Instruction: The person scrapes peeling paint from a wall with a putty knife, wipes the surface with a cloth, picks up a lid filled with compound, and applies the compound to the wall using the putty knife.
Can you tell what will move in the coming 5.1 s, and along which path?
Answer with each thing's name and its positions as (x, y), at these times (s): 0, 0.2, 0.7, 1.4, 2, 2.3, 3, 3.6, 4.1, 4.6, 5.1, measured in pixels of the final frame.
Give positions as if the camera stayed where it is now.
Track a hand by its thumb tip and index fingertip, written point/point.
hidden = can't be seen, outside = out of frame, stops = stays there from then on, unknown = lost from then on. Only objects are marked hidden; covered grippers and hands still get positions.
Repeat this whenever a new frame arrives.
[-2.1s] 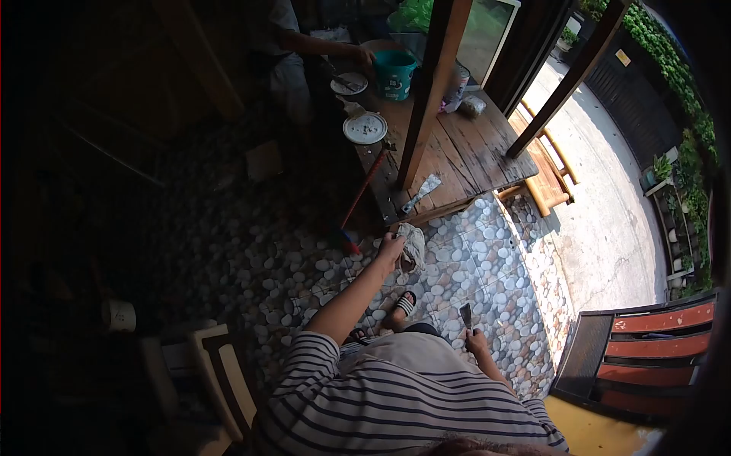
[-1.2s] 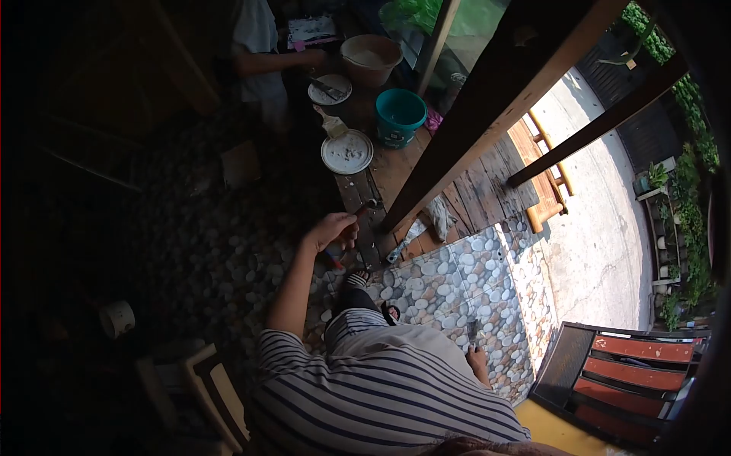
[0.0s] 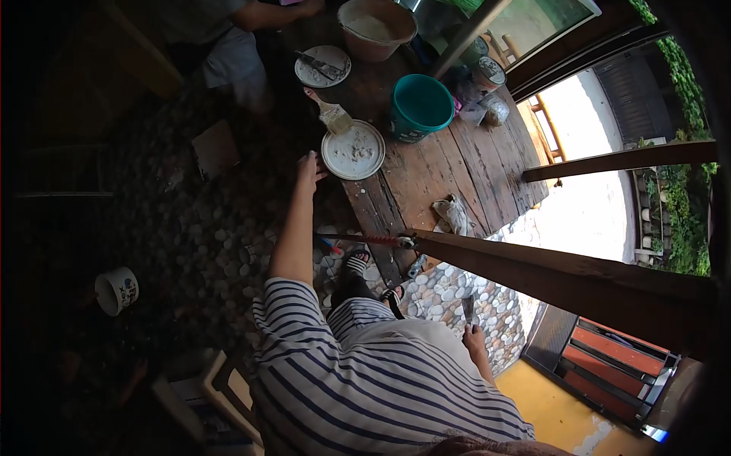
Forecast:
black-handled putty knife: (468, 315) (466, 309) (459, 309) (459, 320) (457, 318) (456, 312) (457, 303) (452, 309) (447, 317) (447, 359) (454, 437)
round white lid with compound: (353, 150) (353, 150) (359, 152) (360, 154) (360, 154) (360, 154) (361, 151) (361, 152) (349, 174) (359, 318) (491, 424)
wide wooden paintbrush: (332, 114) (332, 114) (332, 114) (332, 114) (335, 108) (337, 103) (319, 91) stops
left hand: (312, 151)/(318, 153) (317, 152)/(323, 154) (327, 157)/(331, 158) (315, 119)/(317, 125) (328, 110)/(328, 114) (331, 112)/(330, 115) (332, 156)/(335, 159) (334, 158)/(337, 156) (318, 187)/(323, 183) (317, 334)/(322, 324) (490, 436)/(492, 431)
right hand: (466, 324)/(467, 331) (464, 318)/(464, 326) (458, 318)/(460, 327) (456, 329)/(456, 338) (454, 329)/(455, 335) (454, 323)/(455, 330) (455, 313)/(456, 320) (451, 319)/(451, 326) (446, 328)/(448, 332) (443, 368)/(441, 371) (451, 438)/(450, 434)

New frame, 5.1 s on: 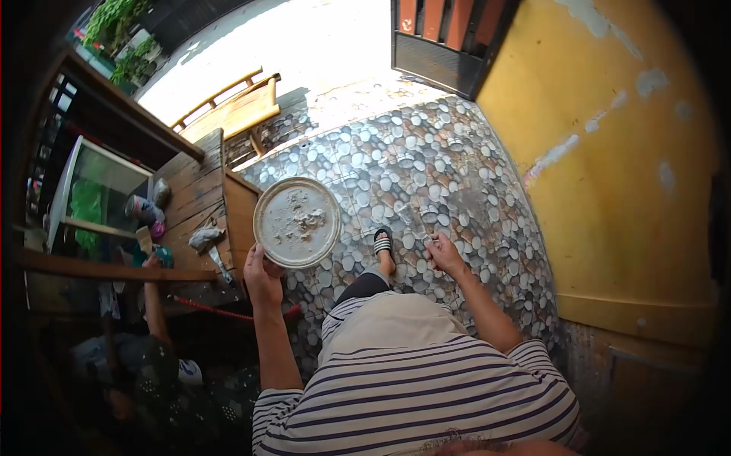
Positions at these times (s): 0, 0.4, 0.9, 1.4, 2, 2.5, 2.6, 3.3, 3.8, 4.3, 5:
black-handled putty knife: (433, 236) (551, 249) (637, 293) (642, 322) (655, 330) (665, 326) (666, 328) (675, 327) (692, 326) hidden hidden
round white lid with compound: (297, 222) (503, 165) (619, 238) (636, 288) (651, 302) (665, 302) stops
left hand: (258, 245)/(264, 238) (489, 150)/(490, 152) (620, 210)/(617, 217) (641, 265)/(637, 270) (657, 279)/(652, 284) (672, 281)/(667, 285) stops
right hand: (427, 242)/(429, 240) (547, 263)/(547, 258) (637, 310)/(636, 306) (644, 336)/(641, 334) (654, 343)/(653, 340) (664, 338)/(663, 335) (665, 341)/(664, 337) (670, 340)/(671, 335) (688, 338)/(688, 337) (697, 333)/(697, 333) unknown

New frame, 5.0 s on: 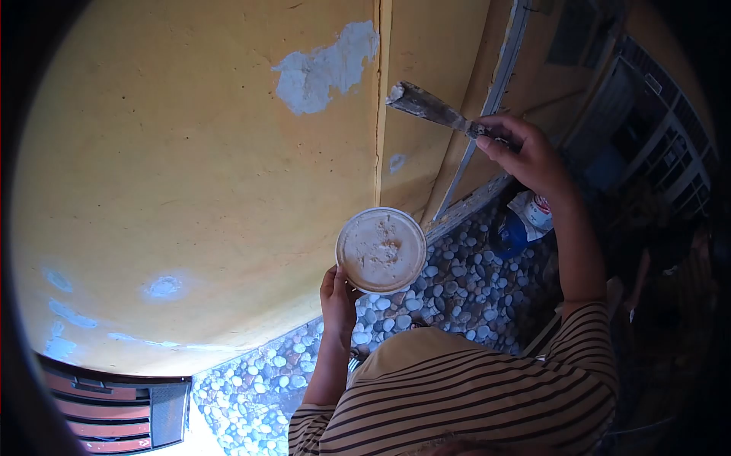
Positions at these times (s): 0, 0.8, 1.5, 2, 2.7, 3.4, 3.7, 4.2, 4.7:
black-handled putty knife: (449, 117) (412, 160) (390, 143) (423, 139) (346, 130) (324, 117) (317, 113) (313, 101) (315, 83)
round white lid with compound: (380, 251) (364, 267) (363, 278) (358, 281) (343, 295) (330, 300) (318, 306) (309, 303) (315, 304)
left hand: (339, 267)/(348, 265) (324, 284)/(333, 282) (328, 294)/(336, 290) (322, 298)/(331, 296) (305, 307)/(314, 305) (293, 299)/(302, 300) (281, 300)/(292, 302) (274, 295)/(286, 297) (281, 294)/(290, 296)
right hand: (480, 143)/(478, 129) (440, 178)/(415, 176) (400, 164)/(373, 143) (436, 150)/(418, 160) (327, 148)/(360, 112) (303, 126)/(346, 100) (295, 122)/(337, 100) (290, 102)/(333, 89) (290, 81)/(334, 80)

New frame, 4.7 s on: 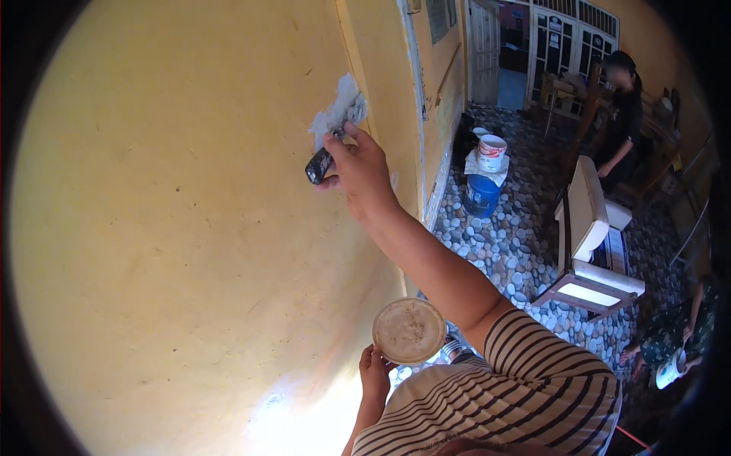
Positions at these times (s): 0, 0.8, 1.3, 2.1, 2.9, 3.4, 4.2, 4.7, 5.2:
black-handled putty knife: (338, 133) (359, 140) (365, 148) (367, 143) (380, 164) (402, 191) (475, 288) (474, 287) (462, 274)
round white lid with compound: (409, 332) (415, 320) (414, 319) (412, 315) (415, 315) (414, 306) (424, 285) stops
left hand: (376, 346)/(382, 344) (383, 335)/(390, 333) (382, 333)/(388, 331) (379, 328)/(386, 328) (382, 328)/(389, 327) (381, 318)/(387, 317) (389, 297)/(396, 297) stops
right hand: (326, 135)/(343, 128) (354, 145)/(356, 136) (359, 154)/(364, 143) (366, 148)/(362, 140) (378, 170)/(372, 162) (413, 202)/(399, 195) (495, 285)/(481, 284) (494, 286)/(481, 283) (479, 280)/(470, 281)

